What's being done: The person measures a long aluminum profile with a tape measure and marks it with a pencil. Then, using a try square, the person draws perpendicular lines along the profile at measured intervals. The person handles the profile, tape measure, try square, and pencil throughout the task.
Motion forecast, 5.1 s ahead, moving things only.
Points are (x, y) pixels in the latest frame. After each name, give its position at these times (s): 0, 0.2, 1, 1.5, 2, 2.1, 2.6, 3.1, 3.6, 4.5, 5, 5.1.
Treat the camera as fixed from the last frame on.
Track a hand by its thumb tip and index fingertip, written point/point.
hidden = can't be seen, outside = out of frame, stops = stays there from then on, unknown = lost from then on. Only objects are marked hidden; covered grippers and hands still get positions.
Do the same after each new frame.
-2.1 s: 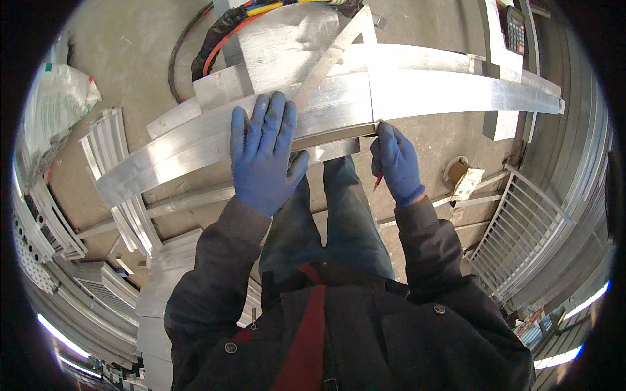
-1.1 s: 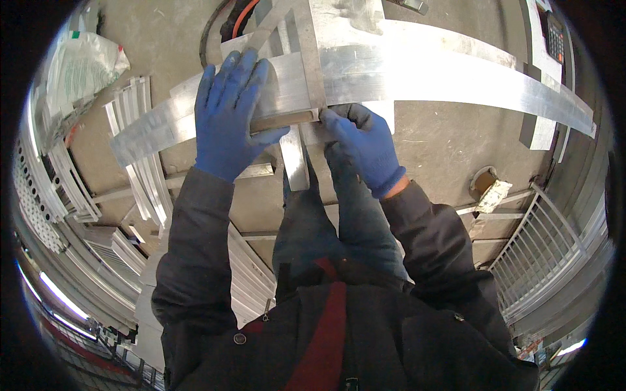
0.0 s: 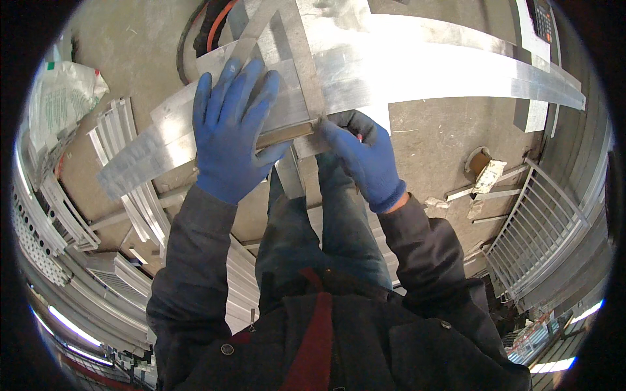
metal triangular try square: (306, 66) (306, 65) (304, 57) (304, 56) (302, 56) (302, 57) (313, 59) (284, 66) (244, 88) (203, 105) stops
red pencil: (360, 138) (375, 194) (351, 84) (356, 93) (363, 155) (366, 157) (333, 154) (305, 192) (283, 156) (251, 155) stops
left hand: (284, 134)/(276, 76) (281, 134)/(276, 77) (280, 142)/(278, 77) (284, 145)/(279, 75) (284, 144)/(278, 76) (284, 143)/(278, 75) (222, 167)/(187, 117) (190, 186)/(167, 150) (188, 184)/(159, 155) (203, 168)/(176, 120) (211, 167)/(184, 116) (211, 167)/(184, 116)
right hand: (326, 126)/(320, 129) (373, 130)/(351, 125) (333, 78)/(332, 61) (330, 87)/(331, 72) (339, 143)/(343, 129) (351, 155)/(352, 147) (340, 130)/(336, 129) (301, 134)/(293, 142) (261, 151)/(261, 153) (223, 156)/(224, 157) (227, 154)/(231, 158) (226, 154)/(231, 158)

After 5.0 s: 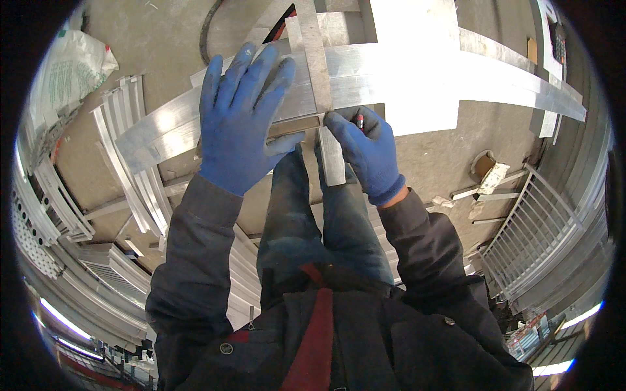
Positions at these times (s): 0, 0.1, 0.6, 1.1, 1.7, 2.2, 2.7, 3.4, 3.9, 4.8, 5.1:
metal triangular try square: (316, 59) (316, 58) (315, 54) (314, 47) (315, 44) (313, 45) (312, 46) (240, 77) (211, 82) stops
red pencil: (360, 121) (360, 121) (416, 137) (376, 91) (365, 90) (363, 82) (325, 113) (284, 150) (259, 151) (263, 145) (264, 147)
left hand: (298, 132)/(294, 65) (298, 131)/(295, 64) (288, 126)/(294, 65) (293, 131)/(294, 64) (293, 131)/(294, 64) (292, 132)/(294, 63) (287, 137)/(265, 63) (200, 169)/(162, 124) (199, 155)/(173, 101) (203, 155)/(189, 96) (204, 155)/(190, 97)
right hand: (329, 118)/(326, 124) (329, 117)/(327, 124) (388, 120)/(366, 111) (355, 82)/(350, 65) (343, 78)/(338, 60) (338, 71)/(338, 57) (363, 130)/(351, 143) (253, 142)/(255, 139) (227, 142)/(230, 146) (228, 142)/(231, 145) (232, 138)/(238, 147)

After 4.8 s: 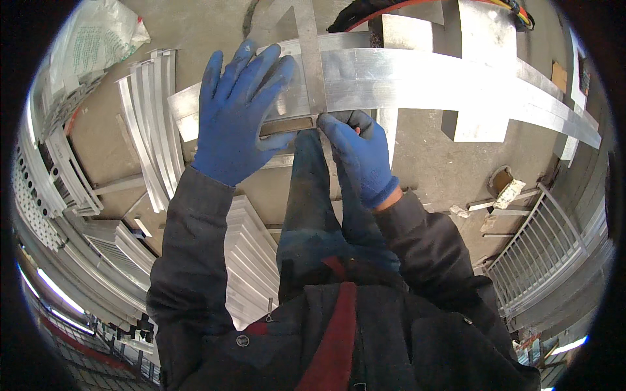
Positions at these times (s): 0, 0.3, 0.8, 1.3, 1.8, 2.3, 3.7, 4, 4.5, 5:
metal triangular try square: (311, 59) (315, 58) (315, 58) (314, 48) (315, 48) (315, 47) (317, 49) (326, 51) (286, 83) (291, 134)
red pencil: (357, 130) (359, 131) (358, 131) (376, 123) (362, 88) (359, 112) (374, 168) (321, 143) (314, 236) (390, 68)
left hand: (283, 129)/(294, 61) (284, 130)/(293, 62) (287, 129)/(295, 62) (285, 132)/(293, 65) (289, 132)/(295, 61) (293, 132)/(296, 60) (294, 131)/(294, 65) (227, 142)/(192, 94) (264, 197)/(253, 163) (267, 209)/(279, 191)
right hand: (321, 120)/(319, 124) (325, 117)/(327, 127) (326, 119)/(325, 123) (411, 90)/(373, 76) (343, 78)/(347, 62) (333, 96)/(338, 82) (351, 155)/(347, 151) (334, 124)/(327, 128) (291, 216)/(293, 213) (411, 93)/(386, 81)

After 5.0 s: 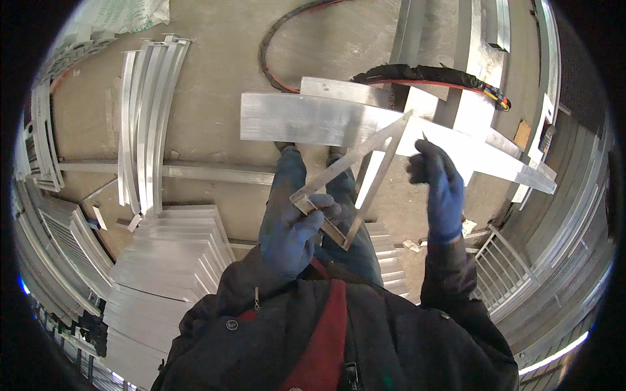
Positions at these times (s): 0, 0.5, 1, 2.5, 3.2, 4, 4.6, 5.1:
metal triangular try square: (347, 160) (345, 108) (322, 90) (316, 92) (315, 92) (314, 92) (316, 89) (316, 88)
red pencil: (424, 138) (400, 102) (374, 70) hidden hidden hidden hidden hidden
left hand: (317, 212)/(327, 200) (341, 172)/(350, 154) (331, 148)/(339, 148) (318, 144)/(328, 150) (314, 136)/(325, 141) (314, 139)/(316, 135) (315, 136)/(321, 133) (314, 134)/(324, 134)
right hand: (434, 155)/(417, 143) (396, 91)/(381, 80) (348, 76)/(344, 58) (347, 71)/(340, 68) stops

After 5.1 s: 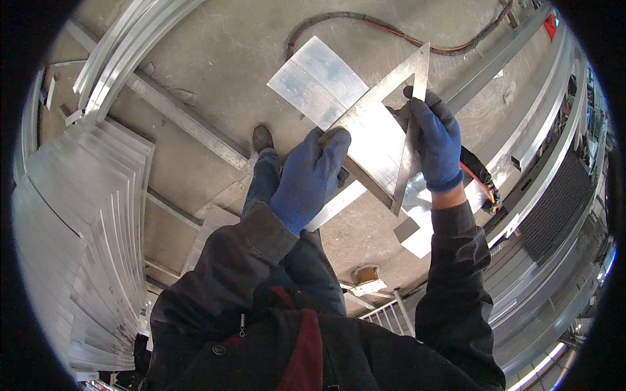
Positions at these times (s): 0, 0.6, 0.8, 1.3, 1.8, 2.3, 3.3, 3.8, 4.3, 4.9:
metal triangular try square: (377, 93) (375, 94) (375, 94) (388, 84) (396, 79) (367, 113) (381, 96) (385, 94) (385, 93) (370, 106)
red pencil: hidden hidden hidden (420, 131) (365, 109) (381, 94) (491, 101) (485, 118) (480, 131) (392, 83)
right hand: (420, 101)/(408, 90) (419, 101)/(408, 91) (418, 102)/(407, 92) (395, 125)/(382, 103) (348, 112)/(345, 107) (361, 95)/(355, 87) (480, 83)/(475, 54) (418, 112)/(410, 102) (469, 113)/(461, 94) (373, 80)/(367, 82)

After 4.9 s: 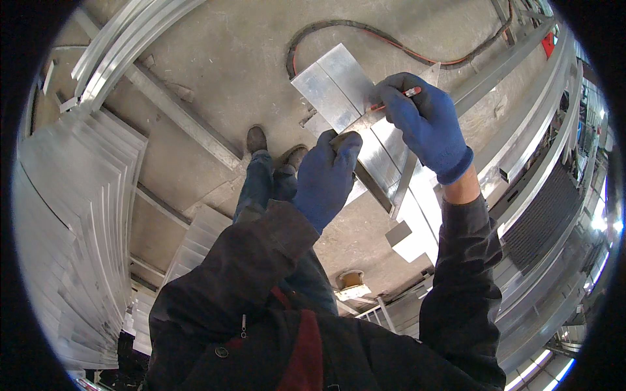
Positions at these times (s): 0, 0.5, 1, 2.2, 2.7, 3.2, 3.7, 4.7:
metal triangular try square: (374, 116) (373, 118) (376, 114) (320, 257) (277, 294) (329, 328) (360, 341) (409, 367)
red pencil: (399, 98) (391, 98) (400, 91) (369, 290) hidden hidden hidden (365, 356)
left hand: (354, 140)/(348, 142) (353, 143)/(344, 139) (356, 140)/(346, 137) (300, 301)/(292, 292) (290, 308)/(274, 293) (336, 344)/(320, 320) (351, 352)/(347, 337) (406, 371)/(406, 366)
right hand: (383, 93)/(375, 94) (379, 96)/(372, 95) (390, 83)/(382, 81) (361, 295)/(361, 288) (289, 296)/(287, 292) (326, 288)/(320, 279) (339, 322)/(333, 314) (368, 355)/(367, 352)

